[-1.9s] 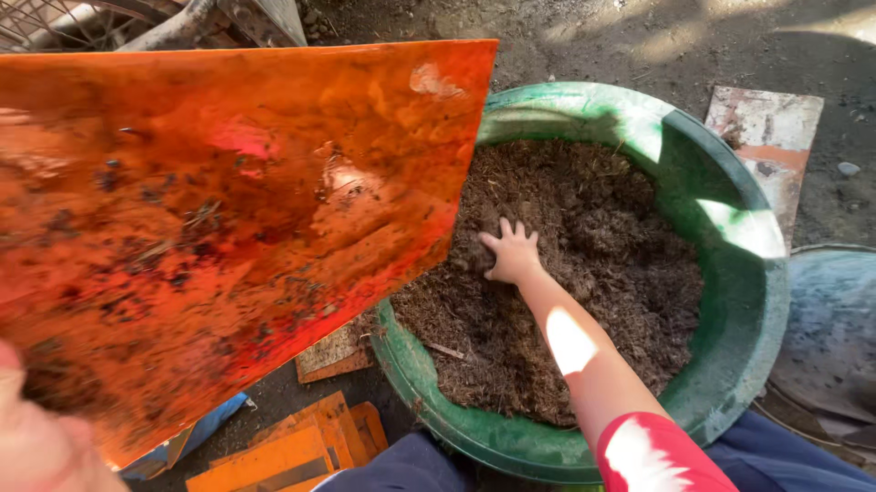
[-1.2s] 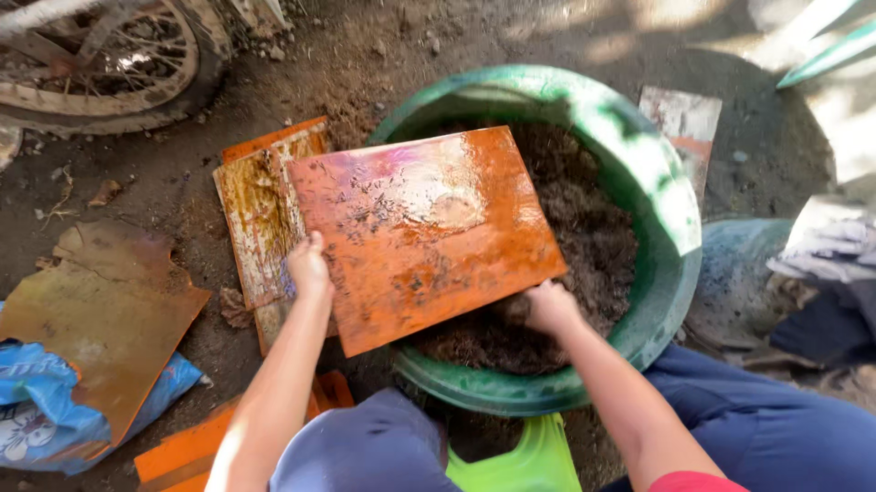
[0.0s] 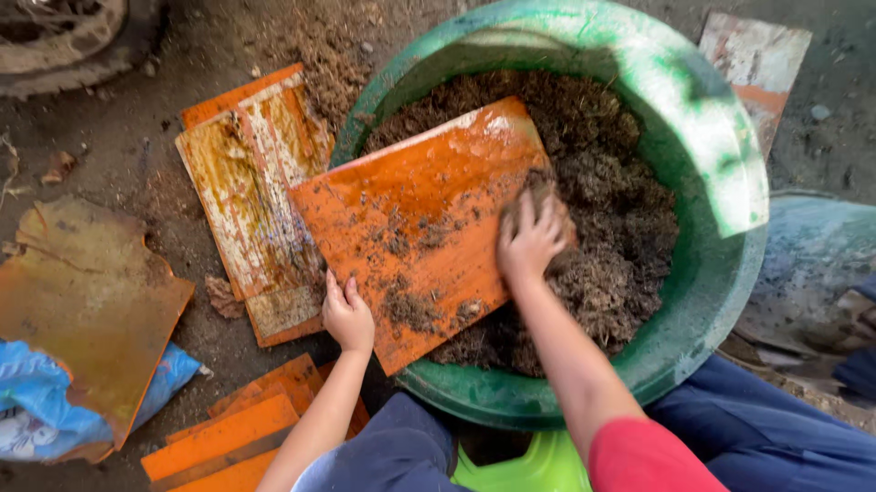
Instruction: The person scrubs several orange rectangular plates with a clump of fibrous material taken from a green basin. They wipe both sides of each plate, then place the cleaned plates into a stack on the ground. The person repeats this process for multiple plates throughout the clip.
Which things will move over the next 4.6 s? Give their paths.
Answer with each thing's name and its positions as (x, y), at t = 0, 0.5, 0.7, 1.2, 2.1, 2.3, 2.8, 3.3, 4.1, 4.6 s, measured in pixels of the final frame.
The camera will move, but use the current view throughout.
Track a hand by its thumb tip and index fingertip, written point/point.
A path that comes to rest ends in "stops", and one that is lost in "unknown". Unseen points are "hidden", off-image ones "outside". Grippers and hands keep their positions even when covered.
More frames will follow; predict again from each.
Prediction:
orange rectangular plate: (431, 230) (433, 229) (435, 232) (439, 231) (444, 231) (445, 230) (448, 227) (449, 233) (435, 239) (433, 229)
clump of brown fibrous material: (538, 212) (423, 200) (530, 155) (387, 220) (359, 181) (384, 248) (344, 186) (400, 170) (549, 144) (462, 246)
left hand: (350, 278)/(328, 267) (350, 280)/(329, 270) (350, 280)/(329, 269) (353, 281)/(333, 269) (357, 278)/(341, 265) (355, 278)/(342, 261) (356, 275)/(342, 258) (359, 280)/(346, 264) (351, 290)/(337, 275) (352, 279)/(339, 265)
right hand: (508, 215)/(526, 191) (426, 223)/(419, 181) (504, 162)/(526, 131) (366, 232)/(368, 197) (352, 201)/(340, 167) (373, 267)/(363, 248) (339, 202)/(328, 186) (400, 174)/(386, 163) (534, 152)/(539, 129) (435, 269)/(449, 233)

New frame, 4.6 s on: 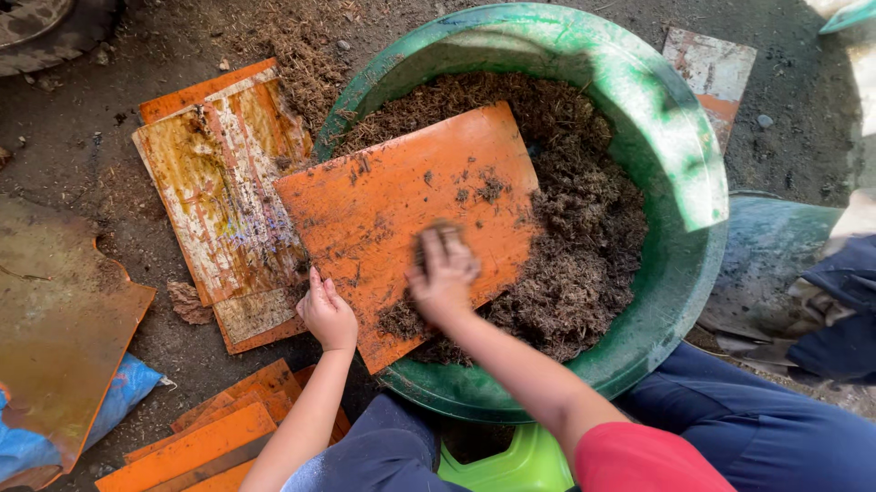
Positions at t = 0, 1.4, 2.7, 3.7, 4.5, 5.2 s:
orange rectangular plate: (411, 230) (436, 218) (434, 221) (417, 226) (424, 230) (430, 226)
clump of brown fibrous material: (441, 246) (558, 226) (435, 216) (424, 283) (479, 251) (398, 194)
left hand: (328, 280)/(314, 266) (345, 255)/(329, 238) (341, 259)/(329, 244) (340, 268)/(319, 258) (335, 277)/(326, 263) (340, 267)/(324, 250)
right hand: (414, 269)/(428, 233) (536, 269)/(567, 221) (422, 251)/(410, 230) (405, 298)/(420, 259) (467, 272)/(454, 246) (379, 217)/(375, 198)

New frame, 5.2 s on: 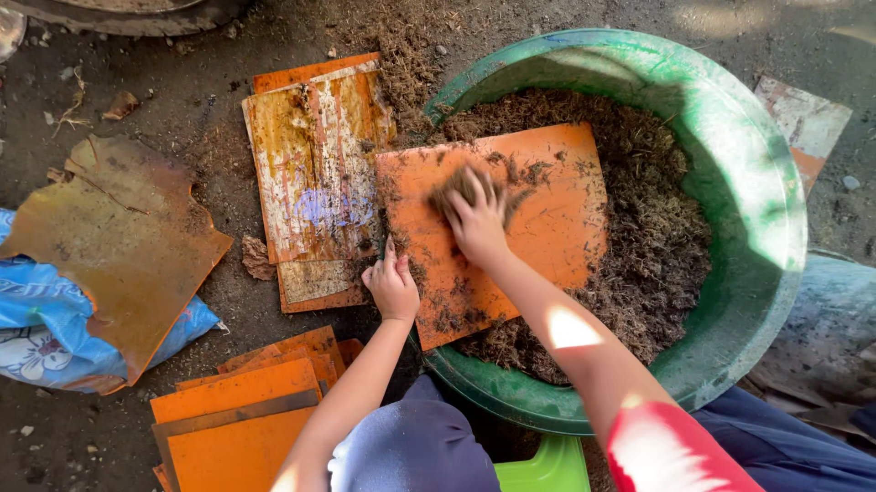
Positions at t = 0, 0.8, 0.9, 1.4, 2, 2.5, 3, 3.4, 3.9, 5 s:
orange rectangular plate: (493, 230) (491, 235) (488, 236) (480, 233) (481, 233) (481, 233) (497, 225) (562, 170) (557, 197) (605, 162)
clump of brown fibrous material: (468, 194) (541, 157) (597, 185) (467, 275) (469, 249) (634, 206) (639, 268) (697, 198) (559, 120) (869, 25)
left hand: (402, 252)/(390, 234) (414, 261)/(389, 245) (413, 262)/(390, 246) (391, 264)/(381, 246) (390, 264)/(380, 246) (393, 258)/(375, 242) (405, 160)/(392, 155) (446, 111)/(441, 97) (419, 147)/(417, 128) (427, 244)/(423, 232)
right hand: (446, 213)/(446, 194) (524, 158)/(534, 140) (565, 168)/(588, 159) (453, 297)/(457, 266) (440, 250)/(460, 217) (601, 221)/(607, 191) (616, 294)/(617, 265) (679, 200)/(695, 166) (525, 129)/(542, 97) (734, 53)/(746, 49)

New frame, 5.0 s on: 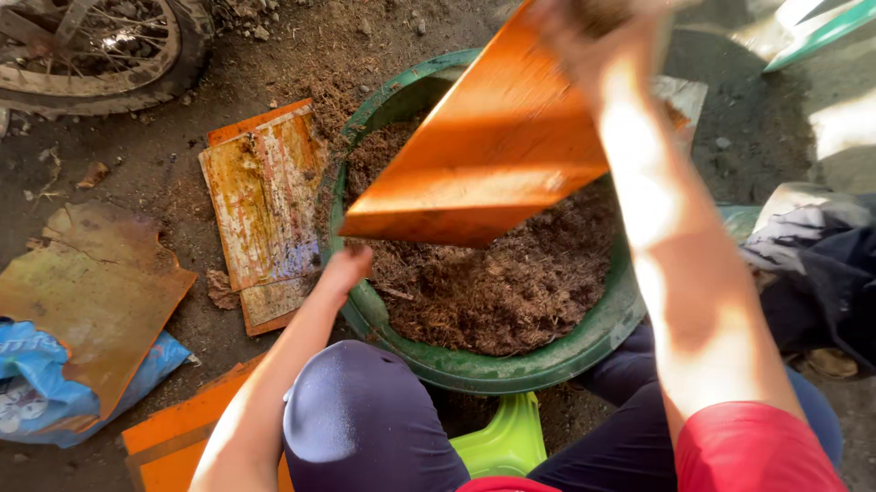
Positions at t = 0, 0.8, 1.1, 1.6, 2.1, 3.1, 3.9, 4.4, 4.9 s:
orange rectangular plate: (486, 150) (448, 173) (451, 176) (442, 174) (436, 181) (479, 116) (380, 220) (382, 247) (390, 244)
clump of brown fibrous material: (600, 14) (589, 82) (613, 90) (559, 154) (556, 88) (625, 116) (517, 267) (532, 287) (495, 253)
left hand: (368, 251)/(366, 243) (338, 110)/(341, 100) (329, 120)/(334, 110) (336, 119)/(341, 103) (348, 128)/(352, 115) (303, 37)/(308, 29) (278, 136)/(277, 130) (266, 200)/(264, 202) (284, 242)/(288, 242)
right hand: (524, 47)/(534, 43) (558, 85)/(583, 68) (635, 67)/(625, 84) (542, 150)/(561, 135) (546, 67)/(573, 53) (607, 105)/(612, 92) (495, 272)/(516, 250) (514, 320)/(524, 269) (489, 266)/(498, 233)

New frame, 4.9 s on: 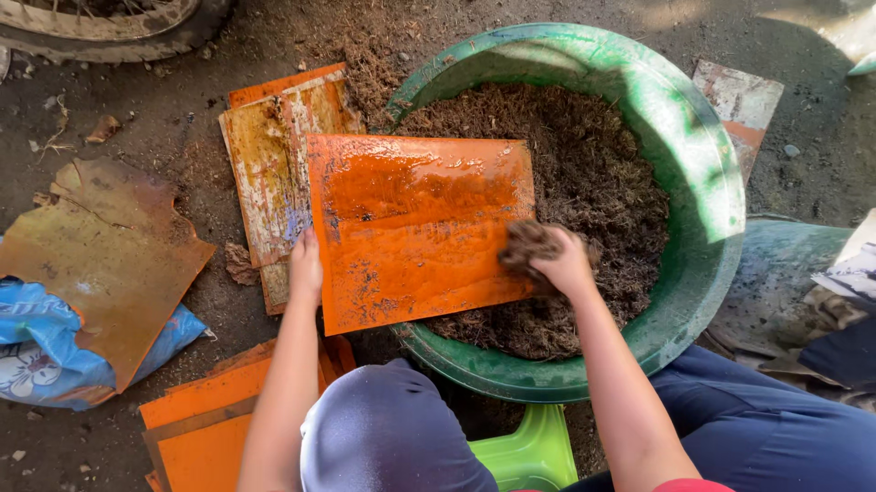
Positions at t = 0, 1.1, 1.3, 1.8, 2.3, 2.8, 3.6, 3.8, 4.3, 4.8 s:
orange rectangular plate: (422, 230) (447, 235) (447, 232) (450, 240) (449, 231) (442, 235) (467, 230) (470, 227) (474, 222) (476, 223)
clump of brown fibrous material: (534, 249) (477, 196) (390, 195) (543, 166) (403, 225) (573, 236) (556, 215) (468, 240) (393, 212) (482, 166)
left hand: (311, 220)/(313, 219) (357, 251)/(361, 247) (355, 249)/(353, 242) (357, 257)/(350, 250) (358, 253)/(352, 245) (355, 255)/(352, 255) (369, 246)/(371, 249) (372, 245)/(374, 244) (367, 249)/(374, 241) (375, 247)/(383, 247)
right hand: (526, 262)/(538, 228) (451, 193)/(470, 165) (367, 214)/(366, 180) (516, 174)/(530, 148) (395, 245)/(395, 214) (539, 251)/(539, 224) (542, 241)/(547, 208) (462, 269)/(463, 222) (378, 251)/(369, 221) (463, 174)/(472, 153)

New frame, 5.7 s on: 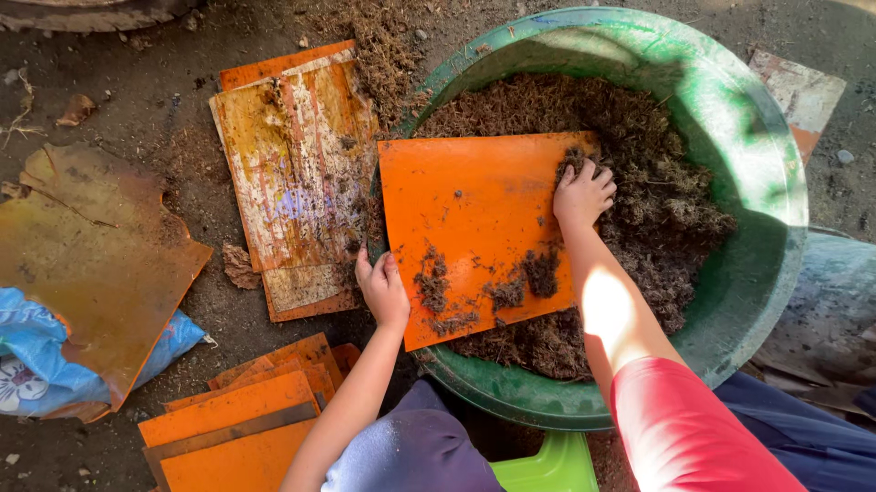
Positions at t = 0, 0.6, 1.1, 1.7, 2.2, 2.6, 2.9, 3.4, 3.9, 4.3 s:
orange rectangular plate: (490, 235) (482, 234) (480, 230) (471, 225) (475, 224) (477, 224) (473, 224) (445, 229) (411, 238) (431, 239)
clump of brown fibrous material: (580, 171) (521, 196) (419, 181) (580, 264) (433, 233) (477, 299) (458, 321) (468, 282) (555, 236) (629, 275)
left hand: (390, 254)/(391, 254) (384, 254)/(382, 255) (373, 253)/(377, 258) (375, 254)/(379, 260) (359, 259)/(358, 244) (366, 261)/(376, 258) (374, 258)/(381, 257) (351, 266)/(338, 260) (307, 273)/(304, 281) (310, 275)/(309, 291)
right hand: (565, 162)/(582, 153) (505, 201)/(509, 190) (410, 195)/(411, 173) (544, 269)/(548, 257) (412, 260)/(409, 240) (450, 327)/(443, 312) (449, 341)/(443, 334) (450, 303)/(452, 277) (532, 246)/(540, 222) (598, 292)/(616, 275)

